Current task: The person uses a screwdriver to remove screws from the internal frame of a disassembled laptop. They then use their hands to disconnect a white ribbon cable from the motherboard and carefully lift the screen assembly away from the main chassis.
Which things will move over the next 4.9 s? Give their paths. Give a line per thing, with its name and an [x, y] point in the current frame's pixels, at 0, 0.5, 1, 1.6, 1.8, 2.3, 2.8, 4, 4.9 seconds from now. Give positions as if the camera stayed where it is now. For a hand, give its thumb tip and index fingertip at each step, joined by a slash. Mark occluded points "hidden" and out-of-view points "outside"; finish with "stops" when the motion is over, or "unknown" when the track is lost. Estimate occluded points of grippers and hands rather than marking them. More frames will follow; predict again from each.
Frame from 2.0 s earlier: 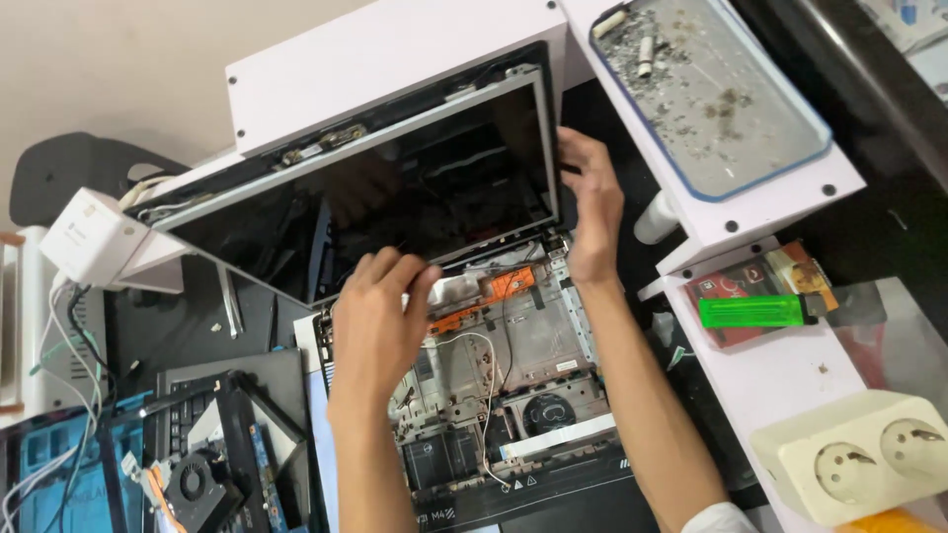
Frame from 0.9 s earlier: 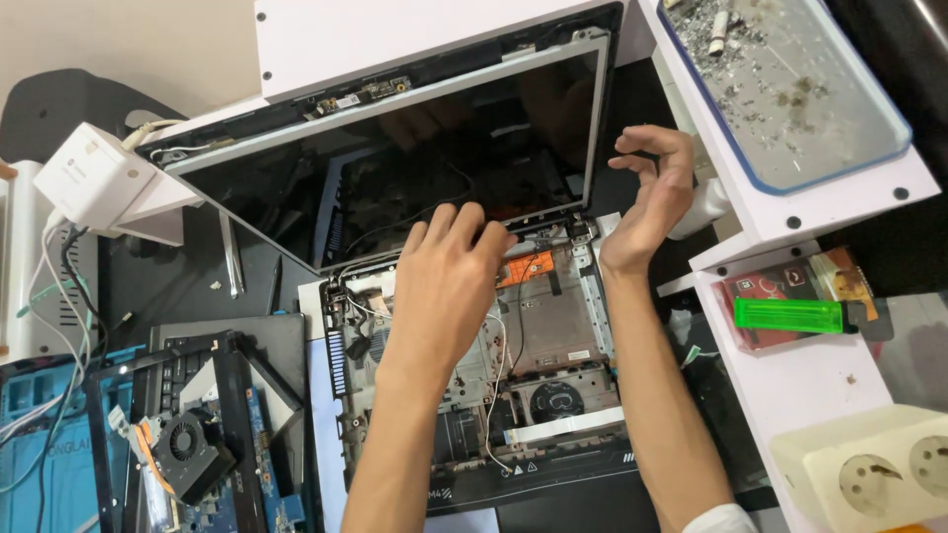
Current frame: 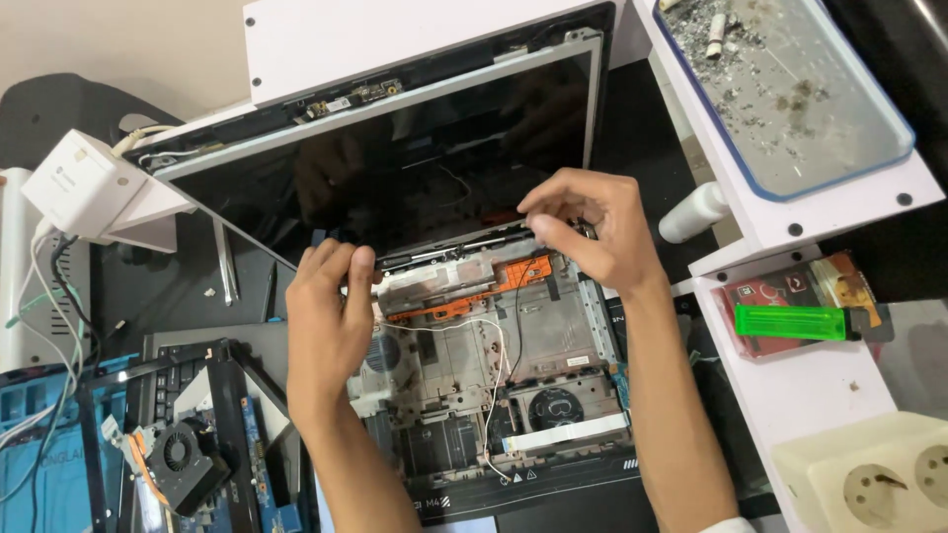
black-handled screwdriver: [422, 256] [394, 263] [389, 271] [381, 276] [380, 281] [379, 289] [381, 291] [380, 284] [349, 288]
left hand: [367, 250]/[366, 276] [358, 258]/[357, 292] [369, 263]/[365, 290] [361, 282]/[355, 292] [352, 286]/[351, 297] [359, 301]/[353, 299] [358, 304]/[351, 301] [363, 300]/[350, 293] [314, 309]/[306, 298]
right hand: [540, 222]/[529, 209] [501, 241]/[493, 226] [462, 259]/[448, 242] [463, 253]/[446, 235] [461, 257]/[450, 244] [451, 266]/[444, 246] [449, 273]/[441, 249] [456, 251]/[456, 249] [471, 237]/[478, 223]

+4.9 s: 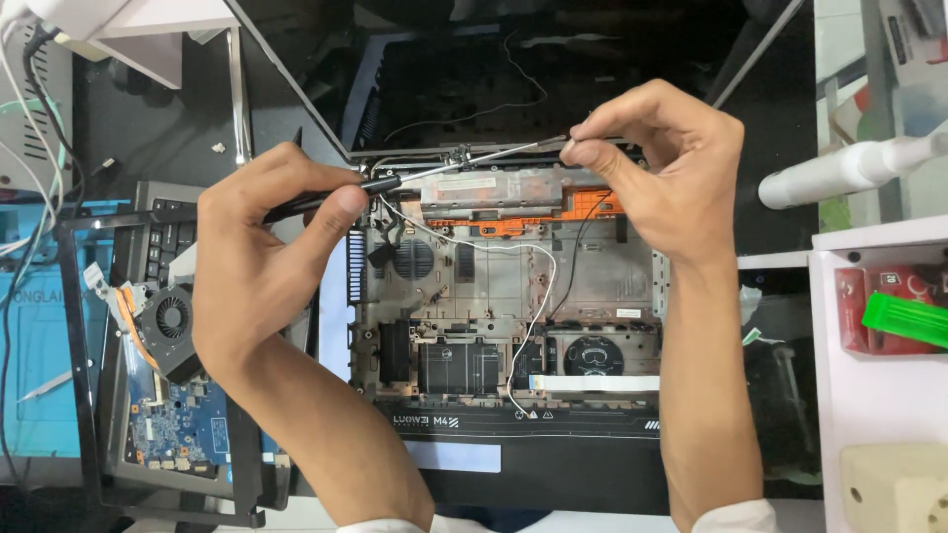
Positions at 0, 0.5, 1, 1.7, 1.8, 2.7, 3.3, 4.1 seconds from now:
black-handled screwdriver: [407, 179] [417, 182] [417, 181] [419, 180] [420, 178] [415, 179] [450, 189] [447, 187]
left hand: [362, 196]/[352, 180] [366, 192]/[360, 186] [366, 193]/[357, 188] [373, 193]/[362, 181] [372, 190]/[362, 181] [365, 178]/[371, 208] [416, 185]/[408, 203] [409, 183]/[412, 211]
right hand: [571, 146]/[588, 129] [570, 147]/[587, 137] [573, 152]/[585, 131] [572, 154]/[581, 132] [572, 151]/[584, 129] [580, 134]/[592, 120] [530, 169]/[514, 157] [529, 181]/[530, 161]

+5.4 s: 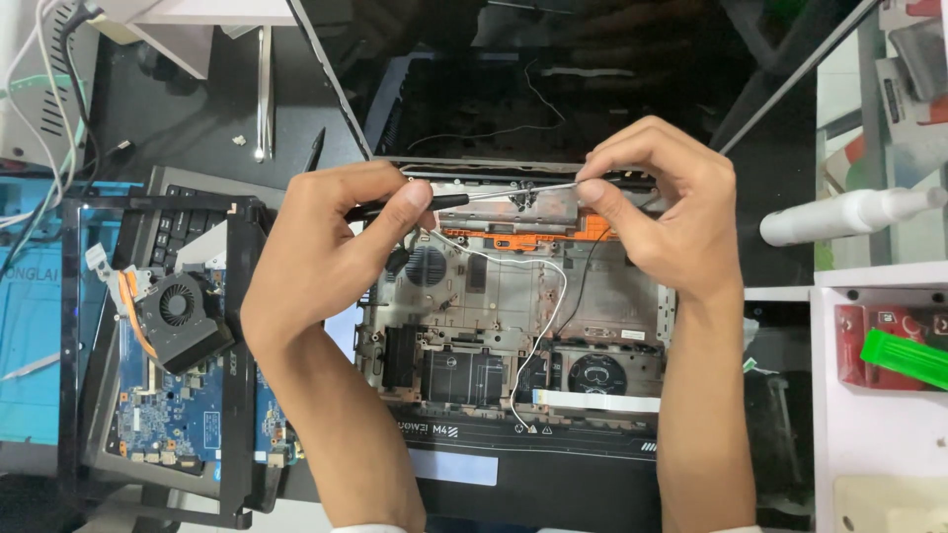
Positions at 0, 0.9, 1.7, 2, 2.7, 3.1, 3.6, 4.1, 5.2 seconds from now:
black-handled screwdriver: [462, 200] [457, 191] [474, 209] [470, 210] [472, 212] [472, 212] [473, 202] [477, 210] [482, 214]
left hand: [424, 190]/[422, 215] [406, 186]/[411, 218] [435, 191]/[437, 228] [431, 191]/[435, 229] [433, 192]/[432, 234] [434, 192]/[434, 234] [430, 188]/[432, 222] [438, 192]/[437, 237] [444, 194]/[442, 234]
right hand: [582, 188]/[591, 173] [616, 157]/[629, 154] [557, 198]/[549, 183] [554, 210]/[557, 188] [555, 218]/[562, 202] [557, 218]/[558, 199] [580, 190]/[578, 180] [559, 197]/[554, 184] [563, 210]/[568, 193]

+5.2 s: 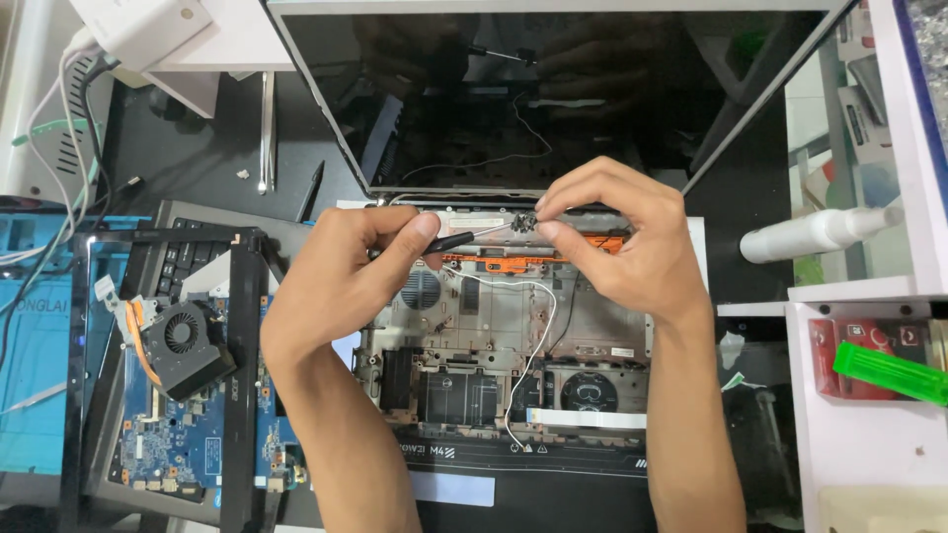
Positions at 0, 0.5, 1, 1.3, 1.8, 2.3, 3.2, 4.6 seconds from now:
black-handled screwdriver: [470, 235] [471, 237] [468, 235] [460, 229] [447, 221] [445, 217] [461, 226] [687, 190]
left hand: [433, 218]/[434, 255] [436, 219]/[436, 255] [430, 218]/[431, 257] [415, 216]/[420, 258] [402, 213]/[398, 232] [398, 211]/[395, 230] [421, 232]/[411, 218] [687, 202]/[656, 198]
right hand: [545, 230]/[548, 214] [542, 233]/[548, 214] [601, 181]/[596, 187] [600, 170]/[598, 173] [584, 191]/[595, 179] [585, 189]/[600, 177] [813, 138]/[805, 127] [818, 150]/[718, 124]

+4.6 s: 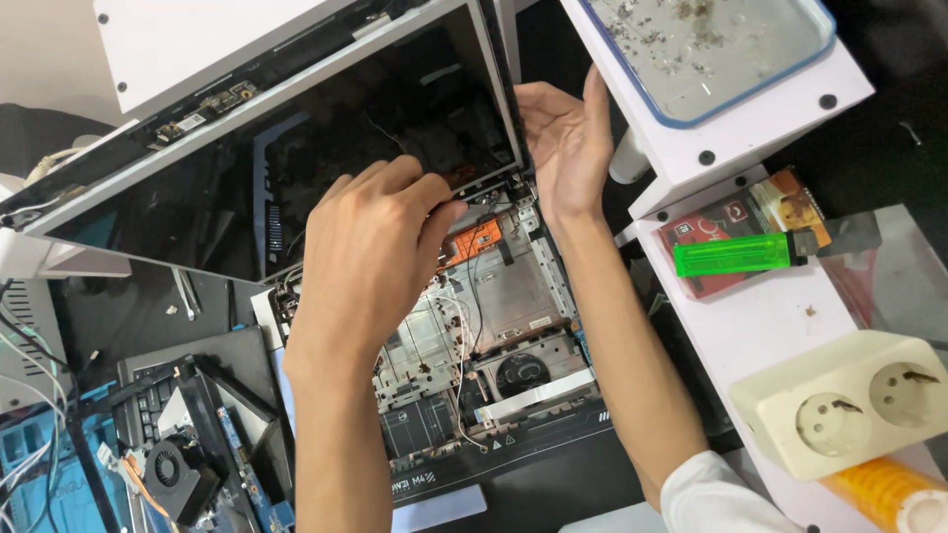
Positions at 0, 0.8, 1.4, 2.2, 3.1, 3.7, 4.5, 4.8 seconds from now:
black-handled screwdriver: [456, 194] [464, 191] [463, 190] [474, 188] [394, 217] [344, 236] [302, 267] [315, 267]
left hand: [461, 205]/[434, 214] [465, 201]/[437, 209] [462, 199]/[437, 207] [472, 197]/[450, 197] [452, 197]/[459, 172] [322, 228]/[310, 225] [263, 270]/[276, 283] [283, 264]/[298, 290]
right hand: [608, 74]/[513, 93] [599, 75]/[506, 94] [600, 76]/[505, 95] [600, 76]/[498, 98] [603, 75]/[507, 92] [520, 103]/[516, 81] [397, 213]/[392, 203] [383, 213]/[373, 201]

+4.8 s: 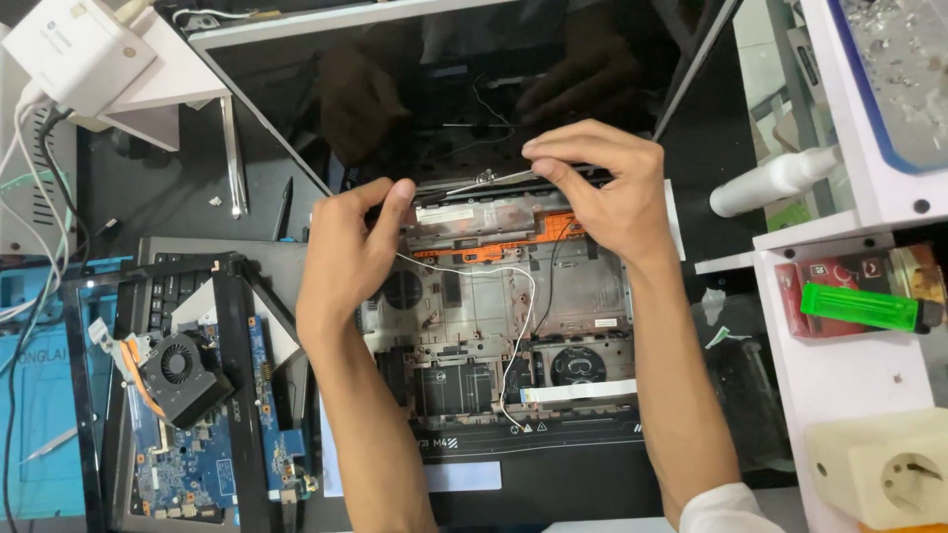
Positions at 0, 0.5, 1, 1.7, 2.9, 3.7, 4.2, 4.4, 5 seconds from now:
black-handled screwdriver: [440, 195] [449, 194] [454, 209] [466, 210] [458, 215] stops
left hand: [407, 182]/[401, 214] [426, 194]/[416, 216] [427, 200]/[409, 209] [442, 204]/[419, 212] [427, 199]/[407, 228] [429, 200]/[412, 231] [434, 200]/[414, 228] stops
right hand: [536, 163]/[532, 147] [511, 187]/[495, 176] [517, 219]/[515, 190] [511, 215]/[516, 190] [512, 213]/[504, 182] [506, 217]/[505, 197] stops

